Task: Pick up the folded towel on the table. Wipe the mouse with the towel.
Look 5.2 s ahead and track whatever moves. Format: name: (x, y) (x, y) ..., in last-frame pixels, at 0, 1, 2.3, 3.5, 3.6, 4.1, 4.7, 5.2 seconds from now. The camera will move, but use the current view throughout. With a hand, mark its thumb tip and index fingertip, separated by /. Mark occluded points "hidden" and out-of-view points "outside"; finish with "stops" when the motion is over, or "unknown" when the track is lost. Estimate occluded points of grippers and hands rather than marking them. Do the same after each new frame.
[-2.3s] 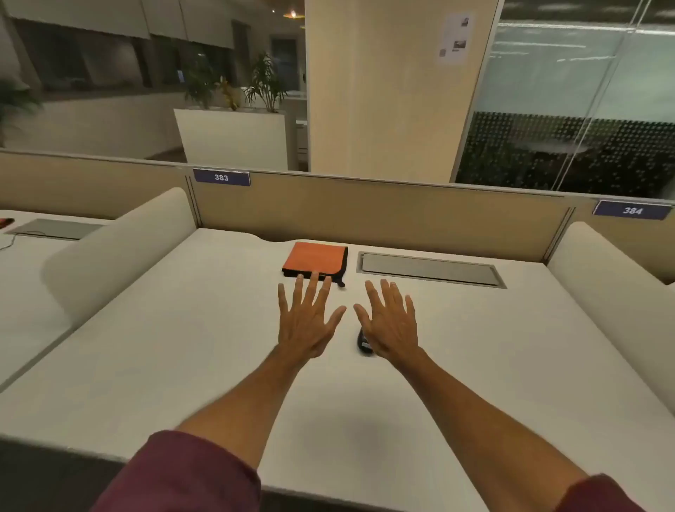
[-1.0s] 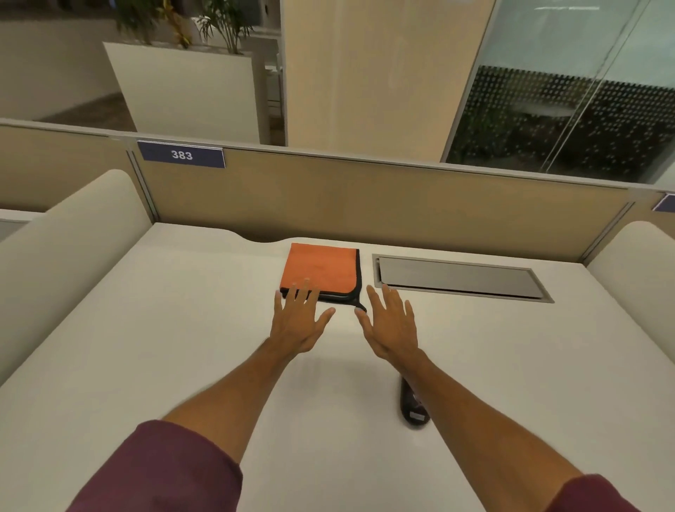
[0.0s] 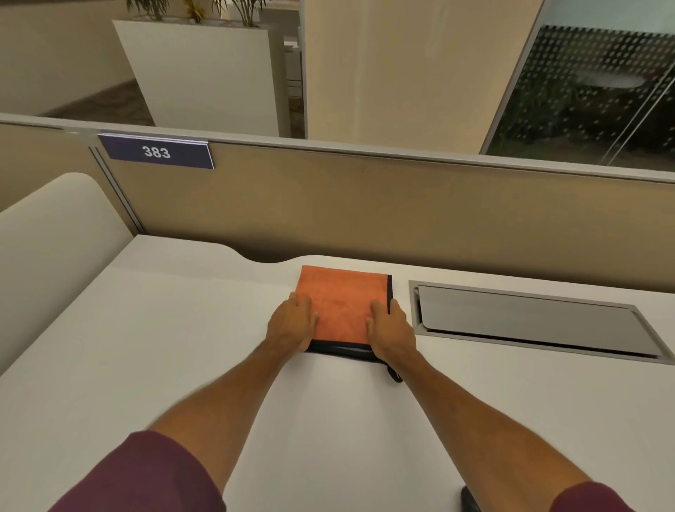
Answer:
orange towel with black trim: (344, 310) (337, 314) (397, 427) (555, 456) (549, 469) (540, 508) (541, 507) outside
black computer mouse: (469, 501) (469, 501) (469, 501) (469, 501) (469, 501) outside stops
left hand: (314, 308)/(305, 304) (300, 306)/(302, 290) (354, 355)/(369, 381) outside/(456, 481) outside/(458, 495) outside/(454, 509) outside/(453, 510) outside/(457, 511)
right hand: (368, 314)/(376, 306) (371, 326)/(368, 310) (488, 440)/(467, 447) (569, 468)/(537, 419) (563, 481)/(530, 434) outside/(508, 463) (510, 502)/(496, 483) outside/(470, 475)

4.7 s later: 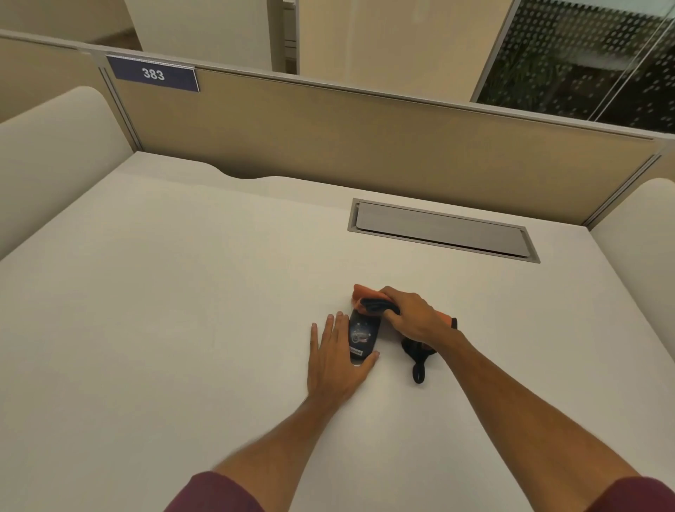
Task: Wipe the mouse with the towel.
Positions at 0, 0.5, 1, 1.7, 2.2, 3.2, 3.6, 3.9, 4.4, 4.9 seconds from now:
orange towel with black trim: (401, 315) (406, 319) (401, 318) (397, 312) (408, 314) (415, 321) (414, 321) (406, 319) stops
right hand: (380, 309)/(375, 302) (359, 317)/(357, 293) (366, 301)/(365, 294) (360, 302)/(356, 295) (385, 295)/(381, 289) (397, 309)/(386, 294) (389, 310)/(377, 300) (368, 308)/(359, 304) (361, 311)/(354, 308) (371, 315)/(362, 304)

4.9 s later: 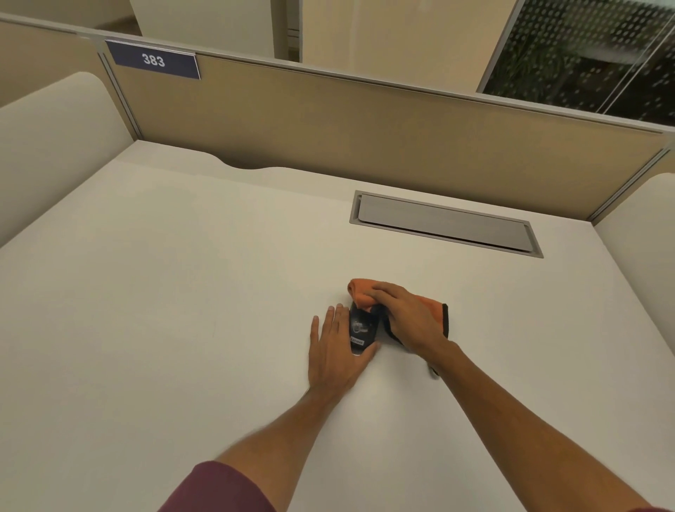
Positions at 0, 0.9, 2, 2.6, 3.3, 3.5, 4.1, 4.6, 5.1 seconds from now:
orange towel with black trim: (405, 308) (408, 313) (423, 327) (409, 329) (410, 324) (403, 329) stops
left hand: (377, 340)/(346, 305) (379, 341)/(345, 306) (379, 341)/(343, 305) (374, 337)/(344, 304) (379, 339)/(346, 306) (374, 339)/(346, 305) (362, 335)/(350, 309) (377, 338)/(343, 307) (377, 340)/(343, 306)
right hand: (372, 308)/(363, 296) (369, 301)/(367, 285) (401, 337)/(382, 308) (381, 351)/(364, 325) (376, 329)/(366, 305) (367, 353)/(353, 328) (358, 336)/(340, 319) (379, 354)/(361, 328) (380, 352)/(364, 325)

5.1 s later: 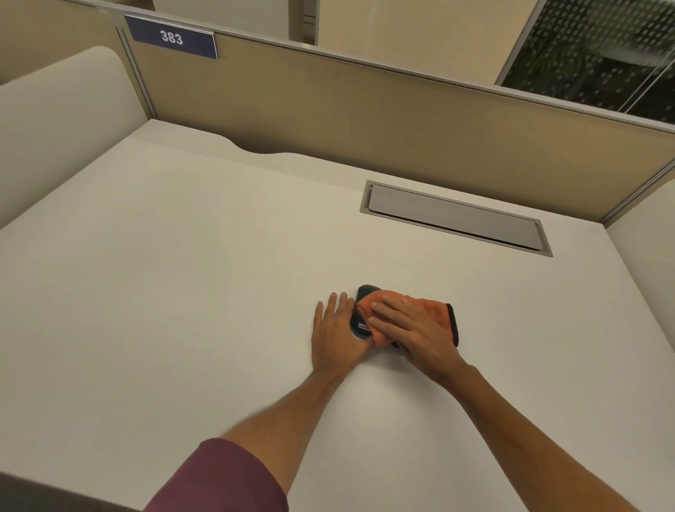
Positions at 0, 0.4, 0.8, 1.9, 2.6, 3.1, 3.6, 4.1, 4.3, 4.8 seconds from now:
orange towel with black trim: (411, 317) (410, 319) (425, 312) (425, 304) (420, 303) (427, 299) (421, 299) (431, 307) (435, 310) (435, 313)
black computer mouse: (364, 311) (367, 307) (377, 300) (376, 294) (368, 314) stops
left hand: (384, 327)/(350, 293) (379, 328)/(350, 292) (387, 329)/(348, 290) (395, 315)/(364, 281) (383, 329)/(354, 291) stops
right hand: (386, 340)/(371, 312) (392, 344)/(368, 329) (410, 325)/(393, 303) (399, 334)/(389, 314) (380, 296)/(379, 270) (397, 271)/(398, 263) (375, 276)/(371, 269) (393, 295)/(385, 279) (394, 306)/(385, 288) (392, 317)/(384, 294)

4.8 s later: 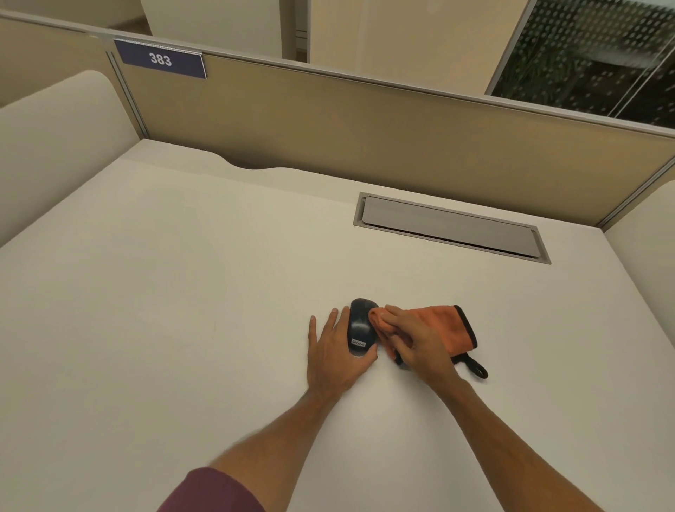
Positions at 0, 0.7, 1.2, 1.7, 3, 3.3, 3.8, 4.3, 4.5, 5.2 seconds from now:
orange towel with black trim: (430, 328) (435, 324) (411, 311) (397, 287) (382, 279) (369, 299) (364, 293) (377, 328) (393, 316) (386, 321)
right hand: (387, 334)/(378, 310) (391, 306)/(376, 297) (366, 283)/(366, 267) (391, 287)/(394, 276) (387, 280)/(386, 271) (362, 295)/(357, 288) (382, 298)/(372, 278) (389, 348)/(374, 320) (414, 327)/(400, 302) (375, 340)/(357, 310)

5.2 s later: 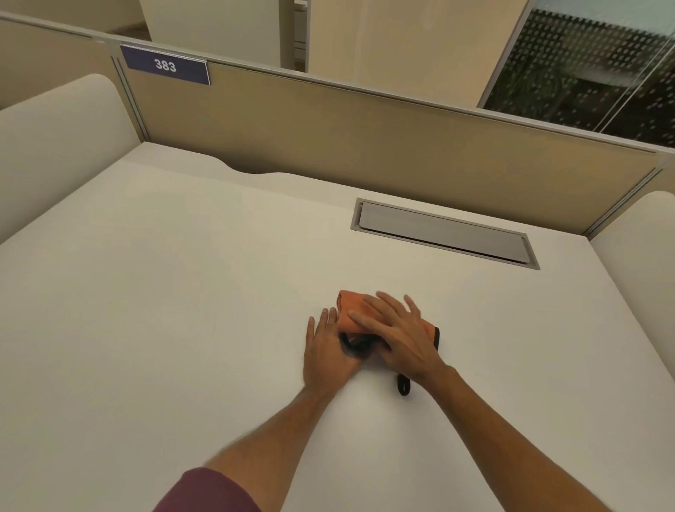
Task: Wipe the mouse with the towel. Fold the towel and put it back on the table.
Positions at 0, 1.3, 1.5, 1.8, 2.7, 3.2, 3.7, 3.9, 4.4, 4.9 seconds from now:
orange towel with black trim: (383, 321) (398, 305) (372, 311) (378, 301) (350, 261) (311, 234) (297, 211) stops
black computer mouse: (356, 338) (359, 326) (358, 331) (360, 328) (369, 329) stops
left hand: (375, 342)/(342, 308) (375, 345)/(343, 311) (376, 343)/(351, 316) (376, 346)/(344, 312) (327, 234)/(338, 232) (309, 213)/(304, 211) (255, 170)/(256, 163) (259, 166)/(256, 164) (271, 167)/(268, 167) (288, 199)/(286, 188)
right hand: (373, 340)/(355, 310) (389, 309)/(383, 286) (368, 315)/(360, 288) (376, 298)/(370, 286) (343, 244)/(349, 230) (322, 202)/(322, 209) (336, 176)/(334, 175) (335, 184)/(332, 180) (331, 190)/(328, 184) (303, 199)/(313, 186)

